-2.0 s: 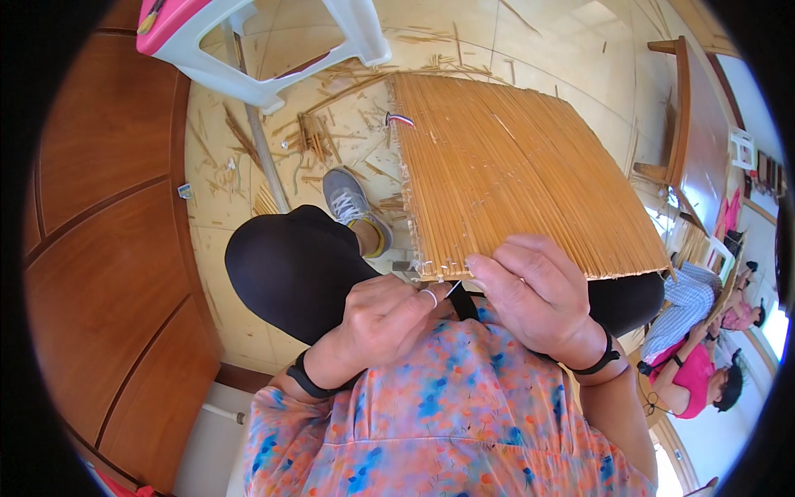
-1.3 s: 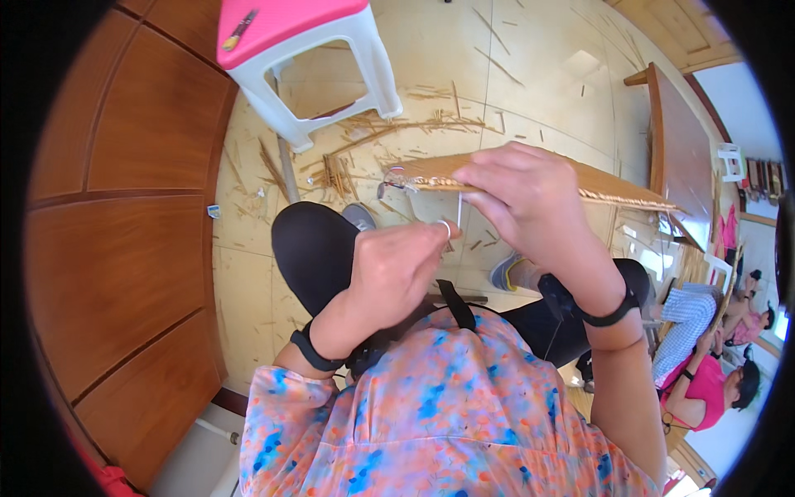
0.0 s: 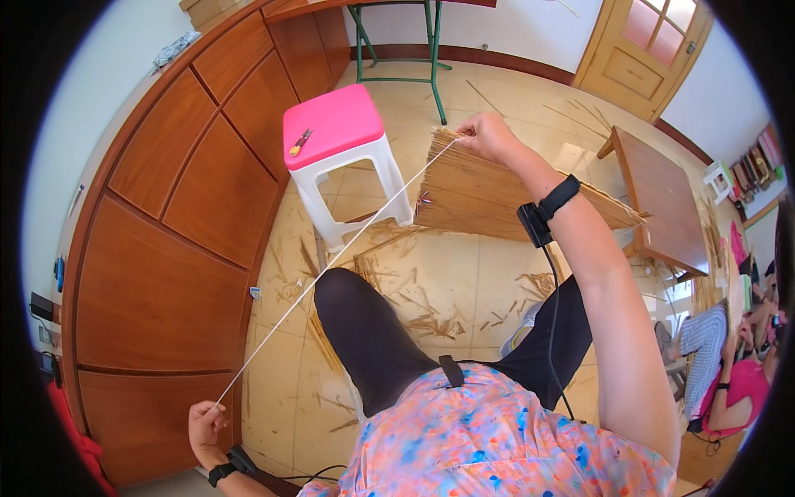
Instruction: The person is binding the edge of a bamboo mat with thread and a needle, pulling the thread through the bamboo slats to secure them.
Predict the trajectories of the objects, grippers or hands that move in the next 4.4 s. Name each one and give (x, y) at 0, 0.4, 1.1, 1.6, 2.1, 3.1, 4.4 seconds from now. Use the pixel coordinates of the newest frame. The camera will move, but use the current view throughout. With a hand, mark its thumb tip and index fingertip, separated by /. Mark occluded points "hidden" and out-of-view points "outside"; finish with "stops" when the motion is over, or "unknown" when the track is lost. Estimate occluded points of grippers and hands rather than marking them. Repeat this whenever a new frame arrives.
bamboo slat mat: (509, 199) (509, 192) (521, 202) (492, 235) (495, 227) (488, 217) (491, 243)
white thread: (333, 263) (325, 279) (306, 256) (334, 286) (333, 283) (344, 272) (337, 274)
metal sewing needle: hidden hidden hidden (232, 331) (446, 204) (450, 195) (428, 263)
left hand: (213, 407)/(218, 409) (205, 436)/(210, 437) (137, 397)/(140, 389) (182, 304)/(186, 304) (434, 232)/(438, 212) (441, 223)/(444, 195) (423, 292)/(421, 264)
right hand: (457, 143)/(457, 133) (458, 141)/(457, 132) (486, 145)/(497, 145) (446, 202)/(458, 195) (456, 200)/(452, 190) (459, 197)/(455, 187) (440, 257)/(430, 241)

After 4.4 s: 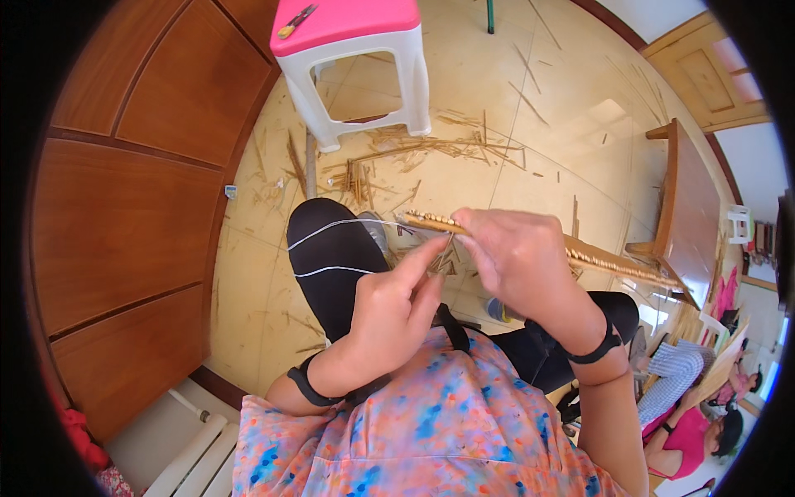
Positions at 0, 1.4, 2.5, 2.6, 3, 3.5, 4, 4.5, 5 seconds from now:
bamboo slat mat: (547, 248) (478, 257) (476, 257) (476, 258) (480, 256) (481, 255) (476, 253) (470, 248) (473, 244)
white thread: (317, 232) (329, 264) stops
metal sewing needle: (450, 240) hidden hidden hidden (422, 325) (422, 325) (421, 329) (420, 333) (411, 338)
left hand: (433, 279)/(439, 239) (407, 351)/(416, 313) (410, 346)/(420, 312) (407, 347)/(420, 310) (409, 349)/(423, 310) (410, 346)/(421, 313) (412, 340)/(423, 307) (409, 354)/(422, 320) (404, 360)/(408, 325)
right hand: (469, 239)/(463, 214) (451, 332)/(437, 291) (448, 315)/(442, 294) (447, 316)/(441, 294) (442, 316)/(439, 291) (439, 318)/(438, 292) (451, 324)/(438, 294) (446, 326)/(439, 301) (440, 330)/(431, 304)

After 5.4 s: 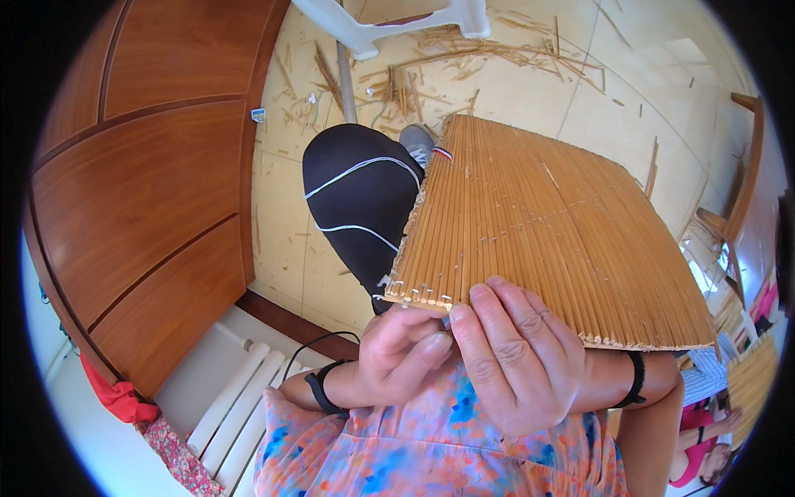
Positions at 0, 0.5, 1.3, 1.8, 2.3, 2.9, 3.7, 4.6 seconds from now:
bamboo slat mat: (544, 228) (543, 231) (545, 240) (567, 257) (637, 325) (659, 316) (680, 300) (694, 307)
white thread: (352, 227) (348, 228) (339, 233) (329, 247) (337, 266) (356, 210) (468, 257) (488, 241)
metal sewing needle: hidden hidden (462, 298) (490, 234) (532, 226) (528, 164) (508, 59) hidden
left hand: (436, 342)/(447, 303) (443, 333)/(456, 300) (445, 326)/(448, 317) (464, 271)/(472, 272) (466, 274)/(474, 272) (572, 281)/(564, 282) (456, 84)/(489, 84) (415, 214)/(426, 206)

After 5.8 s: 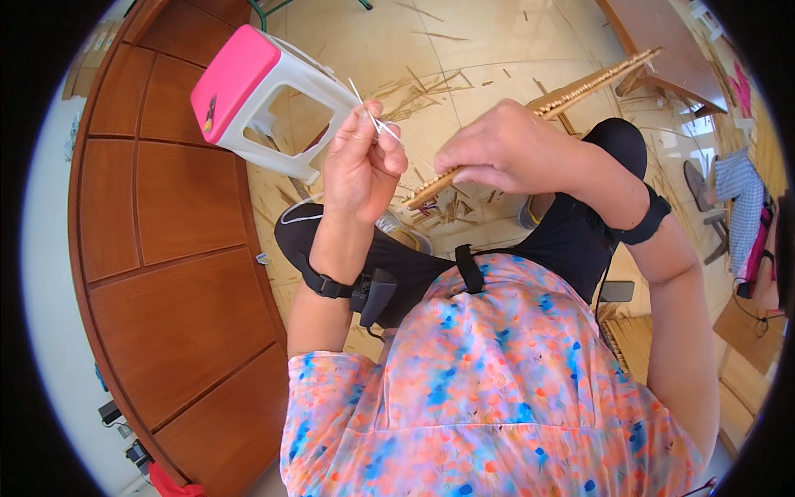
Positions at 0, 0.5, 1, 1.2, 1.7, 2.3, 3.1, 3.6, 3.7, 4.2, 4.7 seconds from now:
bamboo slat mat: (537, 114) (508, 101) (507, 101) (482, 126) (466, 147) (466, 145) (468, 144) (470, 144) (471, 143) (474, 143) (488, 125)
white thread: (304, 214) (367, 127) (399, 176) (328, 201) (332, 178) (339, 173) (341, 180) (341, 180) (342, 179) (341, 178) (307, 177)
metal sewing needle: (358, 94) (333, 102) (346, 142) (364, 151) (391, 182) (433, 230) (431, 232) (433, 233) (434, 233) (433, 235) hidden
left hand: (361, 110)/(375, 107) (336, 107)/(343, 110) (352, 154)/(363, 150) (367, 163)/(378, 166) (347, 203)/(358, 190) (406, 239)/(418, 218) (398, 241)/(416, 216) (399, 239)/(416, 217) (401, 236)/(417, 215) (407, 232)/(415, 215) (408, 225)/(415, 211)
right hand: (461, 181)/(443, 165) (423, 135)/(405, 116) (456, 187)/(437, 165) (462, 209)/(450, 191) (477, 230)/(461, 221) (476, 237)/(459, 226) unknown

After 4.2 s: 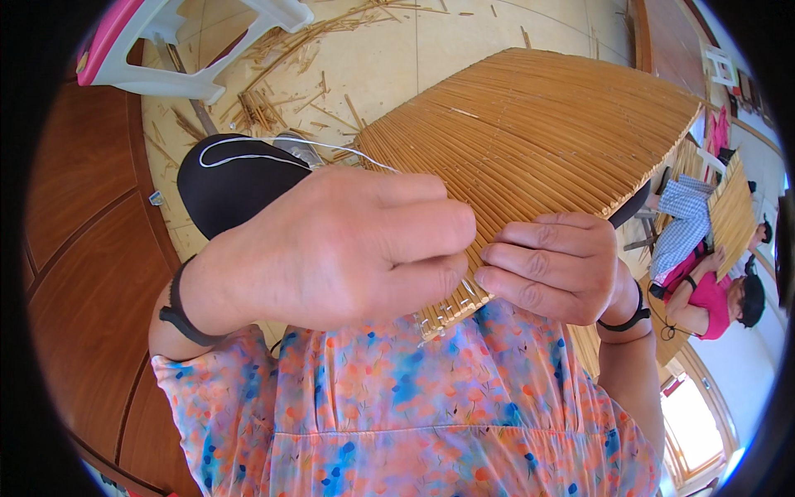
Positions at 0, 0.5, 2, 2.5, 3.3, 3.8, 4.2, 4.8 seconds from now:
bamboo slat mat: (524, 147) (563, 142) (525, 111) (518, 115) (514, 109) stops
white thread: (288, 139) (239, 152) (283, 190) (292, 188) (303, 187) (290, 184) (296, 183) (303, 187)
left hand: (417, 265)/(443, 255) (431, 268)/(454, 260) (330, 141)/(384, 142) (324, 155)/(384, 154) (316, 135)/(373, 142) (311, 148)/(371, 143) (295, 139)/(376, 143) (323, 148)/(367, 149)
right hand: (504, 279)/(491, 269) (511, 267)/(502, 257) (420, 164)/(416, 141) (419, 176)/(421, 147) (415, 161)/(401, 139) (405, 162)/(409, 138) (409, 161)/(405, 139) (400, 168)/(408, 138)

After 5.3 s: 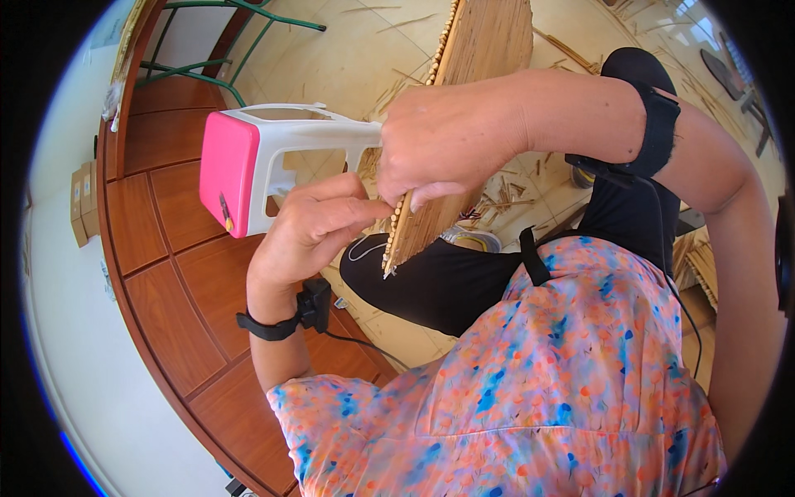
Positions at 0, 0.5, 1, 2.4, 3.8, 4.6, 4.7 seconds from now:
bamboo slat mat: (466, 124) (469, 124) (466, 125) (467, 121) (454, 101) (448, 89) (448, 84)
white thread: (361, 248) (365, 246) (362, 249) (364, 248) (357, 203) (338, 191) (362, 200)
left hand: (371, 228)/(386, 214) (365, 225)/(388, 212) (375, 224)/(383, 214) (357, 219)/(367, 211) (377, 215)/(347, 197) (365, 238)/(363, 211) (370, 228)/(370, 205)
right hand: (417, 210)/(414, 194) (423, 210)/(415, 196) (419, 212)/(415, 189) (422, 208)/(419, 193) (400, 187)/(397, 174) (376, 175)/(366, 169) (376, 174)/(365, 167)

